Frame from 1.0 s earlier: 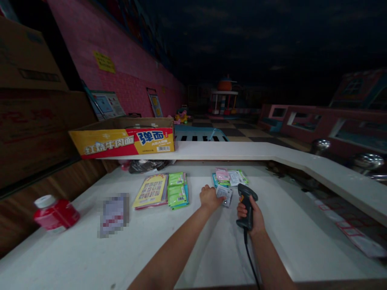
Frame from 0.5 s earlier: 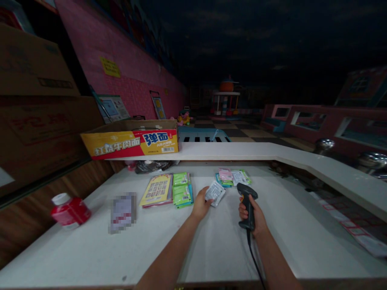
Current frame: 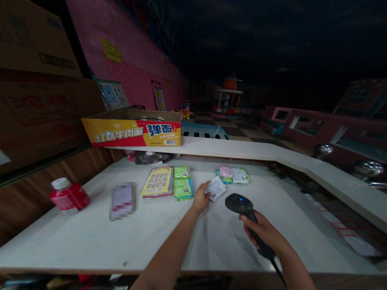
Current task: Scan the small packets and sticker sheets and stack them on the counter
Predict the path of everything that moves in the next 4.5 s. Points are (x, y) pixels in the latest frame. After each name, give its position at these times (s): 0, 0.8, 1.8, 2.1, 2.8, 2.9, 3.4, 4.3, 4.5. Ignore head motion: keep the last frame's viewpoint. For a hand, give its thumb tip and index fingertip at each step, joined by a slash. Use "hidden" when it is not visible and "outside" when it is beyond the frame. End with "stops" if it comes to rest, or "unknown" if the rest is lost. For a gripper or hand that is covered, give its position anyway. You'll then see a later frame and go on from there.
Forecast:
black barcode scanner: (249, 217) (248, 198) (248, 201) (249, 201) (247, 198) (246, 197) (247, 197) (249, 223) (251, 225)
white packet: (216, 189) (215, 189) (183, 184) stops
pink packet: (226, 172) (226, 172) (226, 172) (226, 172) (226, 172) (225, 169) (222, 170) (212, 186) (212, 186)
left hand: (209, 194)/(211, 182) (208, 194)/(212, 183) (185, 193)/(185, 186) (188, 195)/(191, 188) (221, 169)/(218, 168) (227, 169)/(218, 166) (220, 174)/(218, 173) (208, 193)/(209, 190) (208, 193)/(209, 191)
right hand: (240, 216)/(243, 220) (249, 190)/(242, 194) (250, 195)/(246, 197) (250, 194)/(246, 197) (249, 190)/(243, 193) (249, 190)/(242, 193) (249, 190)/(243, 193) (242, 216)/(240, 221) (246, 218)/(242, 223)

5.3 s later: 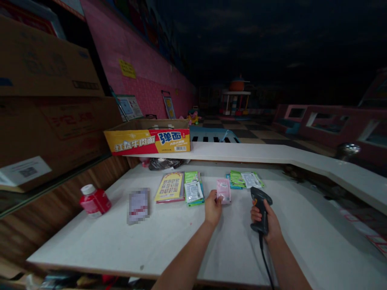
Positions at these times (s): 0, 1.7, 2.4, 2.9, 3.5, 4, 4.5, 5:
black barcode scanner: (262, 208) (260, 203) (254, 222) (254, 215) (257, 206) (256, 206) (257, 207) (261, 204)
pink packet: (223, 191) (190, 178) stops
green packet: (236, 177) hidden (220, 188) (221, 188) (228, 191) (175, 177) stops
right hand: (262, 201)/(256, 203) (262, 195)/(254, 198) (247, 211)/(244, 217) (252, 203)/(246, 210) (258, 199)/(252, 201) (258, 199)/(252, 201) (258, 199)/(253, 202) (265, 196)/(257, 198)

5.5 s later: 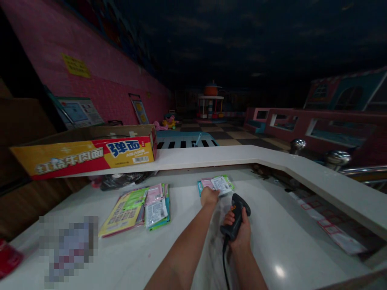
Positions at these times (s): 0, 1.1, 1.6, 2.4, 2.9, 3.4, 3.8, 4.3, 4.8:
black barcode scanner: (238, 213) (224, 232) (232, 257) (229, 220) (230, 222) (230, 222) (230, 221) (230, 219) (230, 215)
white packet: (221, 186) (194, 208) (196, 208) (195, 210) (140, 202) (133, 217) (131, 218) (127, 216) (127, 216)
left hand: (218, 193)/(215, 194) (183, 210)/(186, 212) (183, 211)/(188, 212) (186, 215)/(189, 217) (125, 214)/(131, 211) (126, 223)/(127, 213) (135, 227)/(137, 217) (153, 213)/(155, 205) (203, 189)/(201, 187)
right hand: (241, 207)/(234, 209) (214, 227)/(217, 231) (221, 266)/(229, 266) (232, 213)/(226, 216) (231, 213)/(226, 216) (231, 215)/(227, 216) (231, 214)/(227, 215) (231, 210)/(227, 214) (231, 206)/(225, 210)

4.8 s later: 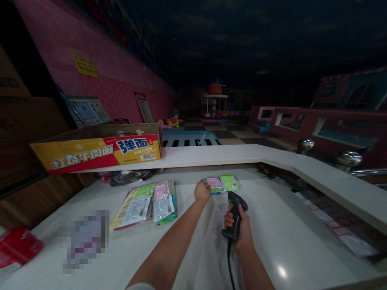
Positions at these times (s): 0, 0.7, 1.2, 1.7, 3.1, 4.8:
black barcode scanner: (236, 213) (235, 215) (226, 236) (228, 219) (237, 215) (237, 211)
pink packet: (214, 183) (200, 194) (197, 200) (198, 199) (161, 199) (161, 204)
green packet: hidden (213, 186) (213, 186) (213, 186) (213, 186) (204, 192)
left hand: (208, 187)/(206, 185) (197, 202)/(197, 201) (192, 208)/(193, 209) (193, 208)/(194, 209) (157, 205)/(152, 202) (204, 196)/(199, 197)
right hand: (237, 204)/(231, 208) (235, 205)/(230, 209) (218, 227)/(218, 234) (226, 209)/(222, 216) (238, 208)/(233, 209) (239, 203)/(233, 206)

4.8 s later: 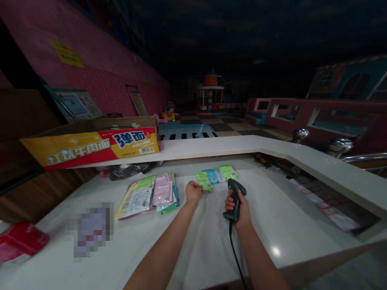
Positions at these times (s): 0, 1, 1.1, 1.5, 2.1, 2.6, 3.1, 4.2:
black barcode scanner: (235, 197) (237, 230) (234, 221) (234, 202) (234, 201) (233, 199) (239, 197) (241, 201)
green packet: (203, 181) (200, 189) (200, 190) (201, 194) (145, 183) (144, 186) stops
green packet: (228, 172) (228, 172) (228, 172) (228, 172) (228, 172) (228, 172) (228, 172) (206, 190)
left hand: (204, 185)/(199, 187) (198, 200)/(195, 191) (198, 201)/(195, 192) (198, 202)/(196, 202) (137, 189)/(137, 189) (134, 192)/(133, 191) (201, 178)/(203, 175) (201, 195)/(201, 194)
right hand: (237, 190)/(232, 193) (230, 220)/(229, 226) (230, 210)/(227, 216) (234, 193)/(229, 196) (233, 195)/(230, 196) (233, 194)/(230, 195) (241, 189)/(234, 192) (243, 192)/(237, 196)

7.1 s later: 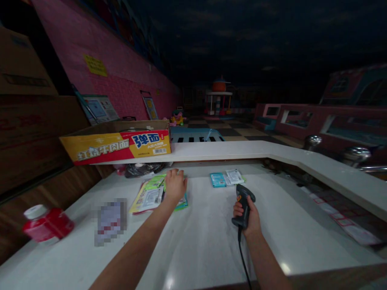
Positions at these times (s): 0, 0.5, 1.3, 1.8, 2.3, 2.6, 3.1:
black barcode scanner: (244, 204) (243, 202) (235, 205) (234, 223) (231, 213) (239, 208) (242, 208)
blue packet: (218, 180) (218, 180) (208, 186) (207, 188) (208, 188) (208, 189) (188, 181)
left hand: (185, 179)/(183, 174) (220, 182)/(210, 178) (202, 194)/(203, 196) (200, 194)/(202, 196) (201, 193)/(202, 195) (202, 194)/(204, 195) (181, 190)/(182, 189)
right hand: (246, 196)/(240, 198) (245, 194)/(240, 197) (233, 196)/(229, 203) (228, 212)/(227, 221) (226, 199)/(223, 209) (239, 197)/(234, 201) (241, 201)/(238, 203)

